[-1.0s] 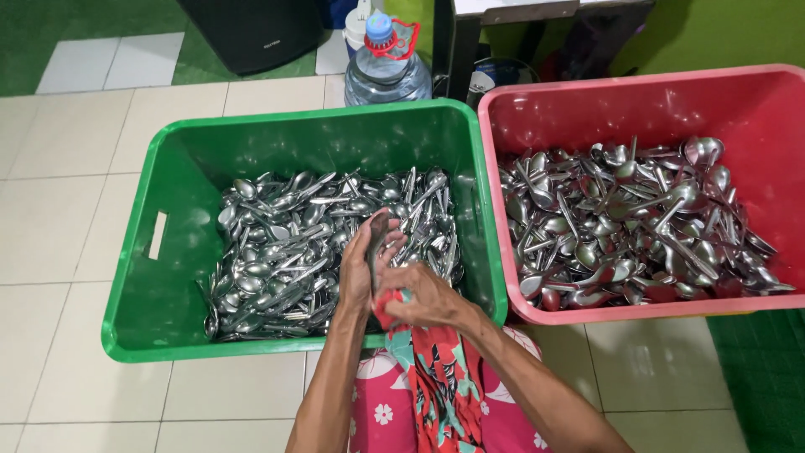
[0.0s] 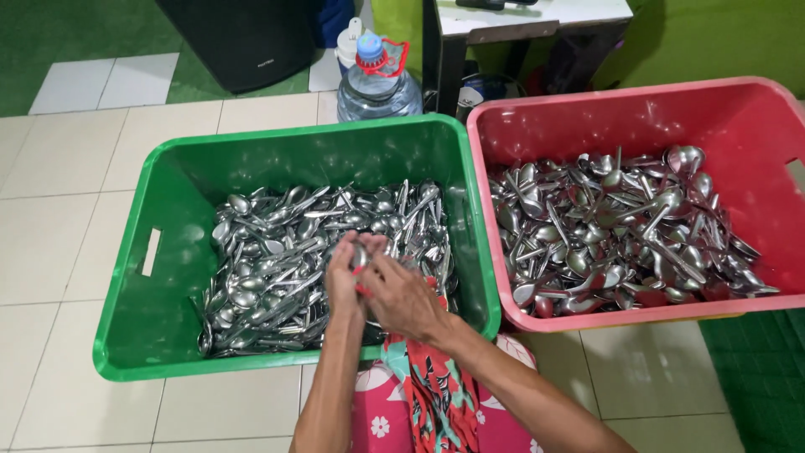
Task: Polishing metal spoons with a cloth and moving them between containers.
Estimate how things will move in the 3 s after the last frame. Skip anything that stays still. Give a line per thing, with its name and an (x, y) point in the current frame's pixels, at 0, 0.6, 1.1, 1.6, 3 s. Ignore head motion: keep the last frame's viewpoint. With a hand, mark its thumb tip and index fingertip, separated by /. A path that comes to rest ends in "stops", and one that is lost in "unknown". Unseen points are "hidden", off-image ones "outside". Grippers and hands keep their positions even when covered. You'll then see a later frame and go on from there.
red and teal patterned cloth: (431, 375) (429, 372) (429, 350) (424, 339) (433, 358)
metal spoon: (360, 260) (374, 260) (391, 264) (377, 272) (385, 222)
left hand: (350, 246)/(354, 231) (363, 237)/(378, 223) (382, 254)/(394, 244) (359, 247)/(367, 236) (386, 225)/(402, 222)
right hand: (371, 289)/(370, 284) (380, 271)/(378, 268) (403, 230)/(403, 222) (408, 229)/(412, 220) (396, 257)/(398, 247)

